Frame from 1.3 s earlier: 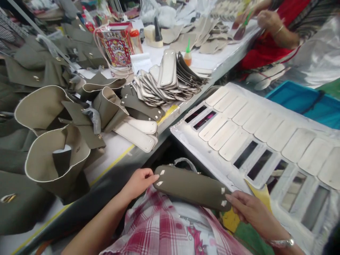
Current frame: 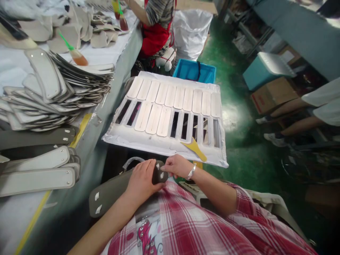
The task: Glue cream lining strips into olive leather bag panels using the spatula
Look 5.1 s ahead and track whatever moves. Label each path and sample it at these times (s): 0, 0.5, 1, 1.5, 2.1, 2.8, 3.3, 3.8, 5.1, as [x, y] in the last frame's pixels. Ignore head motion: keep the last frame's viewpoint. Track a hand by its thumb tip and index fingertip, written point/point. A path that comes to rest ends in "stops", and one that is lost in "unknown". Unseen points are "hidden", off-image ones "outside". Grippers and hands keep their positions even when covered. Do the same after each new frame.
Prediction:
olive leather bag with studded base panel: [127, 187] [129, 185] [128, 186] [116, 190] [115, 190] [116, 187] [116, 189] [118, 189] [123, 187]
left hand: [163, 182]/[157, 161] [165, 180]/[158, 161] [161, 183]/[155, 161] [77, 208]/[80, 213] [76, 204]/[78, 213] [82, 202]/[75, 206] [74, 195]/[90, 186] [85, 201]/[93, 189] [118, 202]/[113, 177]
right hand: [161, 168]/[168, 171] [162, 167]/[168, 172] [161, 168]/[169, 168] [111, 200]/[108, 175] [95, 214]/[90, 187] [96, 213]/[90, 188] [97, 212]/[91, 187] [97, 215]/[91, 187] [134, 197]/[128, 172]

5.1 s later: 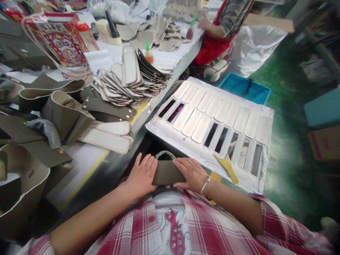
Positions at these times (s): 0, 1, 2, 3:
olive leather bag with studded base panel: [167, 173] [165, 176] [174, 178] [169, 175]
left hand: [160, 183]/[160, 161] [155, 157]/[151, 143] [167, 192]/[167, 166] [168, 184]/[163, 163]
right hand: [174, 185]/[173, 162] [167, 156]/[168, 144] [185, 185]/[185, 165] [160, 167]/[167, 162]

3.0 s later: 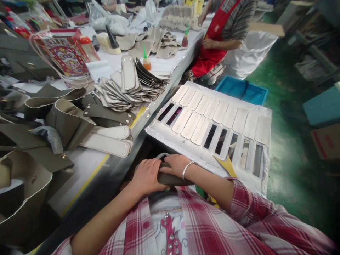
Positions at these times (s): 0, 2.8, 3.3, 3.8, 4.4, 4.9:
olive leather bag with studded base panel: [169, 177] [165, 167] [144, 169] [81, 211] outside [139, 254]
slotted wooden bag form: hidden hidden [187, 185] [178, 198] stops
left hand: [168, 186]/[163, 165] [184, 174]/[185, 159] [119, 164]/[118, 150] [37, 216]/[58, 196] outside/[108, 233] outside/[125, 241]

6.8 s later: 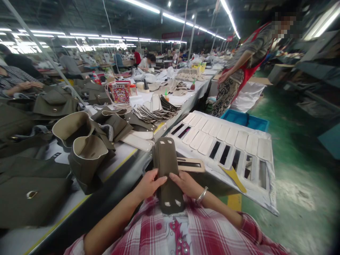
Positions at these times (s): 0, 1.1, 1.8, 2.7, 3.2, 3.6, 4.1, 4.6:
olive leather bag with studded base panel: [168, 176] [165, 169] [169, 169] [169, 166] [171, 164] [170, 166] [171, 168] [170, 170]
left hand: [166, 177]/[167, 177] [161, 143]/[159, 135] [164, 145]/[159, 136] [164, 148]/[166, 152] [165, 140]/[167, 139] unknown
right hand: [171, 174]/[169, 178] [170, 180]/[165, 182] [171, 147]/[167, 157] [172, 140]/[170, 148] [170, 141]/[171, 149] [170, 141]/[168, 149] [172, 142]/[168, 149] [169, 144]/[167, 149]

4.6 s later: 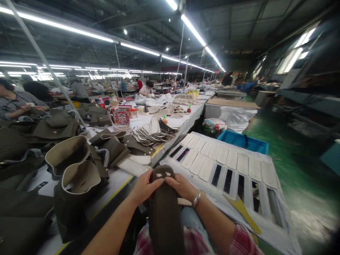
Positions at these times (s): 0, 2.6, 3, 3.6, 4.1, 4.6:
olive leather bag with studded base panel: [165, 211] [159, 209] [149, 217] [129, 233] [146, 231] [150, 224]
left hand: [162, 179]/[161, 175] [161, 241]/[148, 201] unknown

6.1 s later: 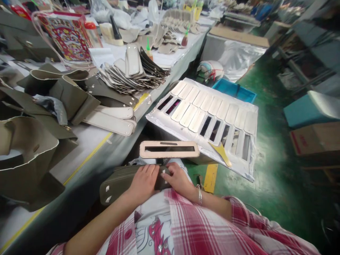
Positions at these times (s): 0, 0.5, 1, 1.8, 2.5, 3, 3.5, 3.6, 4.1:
olive leather bag with studded base panel: [133, 183] [134, 183] [133, 185] [135, 187] [134, 188] [125, 189] [124, 170] stops
left hand: [159, 187]/[159, 168] [160, 185]/[157, 167] [161, 188]/[155, 168] [156, 187]/[159, 171] [156, 178]/[156, 180] [156, 175]/[155, 181] [120, 191]/[128, 203] [125, 188]/[131, 199] [131, 187]/[137, 190]
right hand: [162, 175]/[170, 178] [166, 173]/[172, 177] [164, 173]/[172, 177] [157, 181]/[162, 185] [157, 184]/[163, 186] [155, 195]/[168, 196] [143, 178]/[150, 188] [140, 181]/[146, 191] [136, 191]/[147, 202]

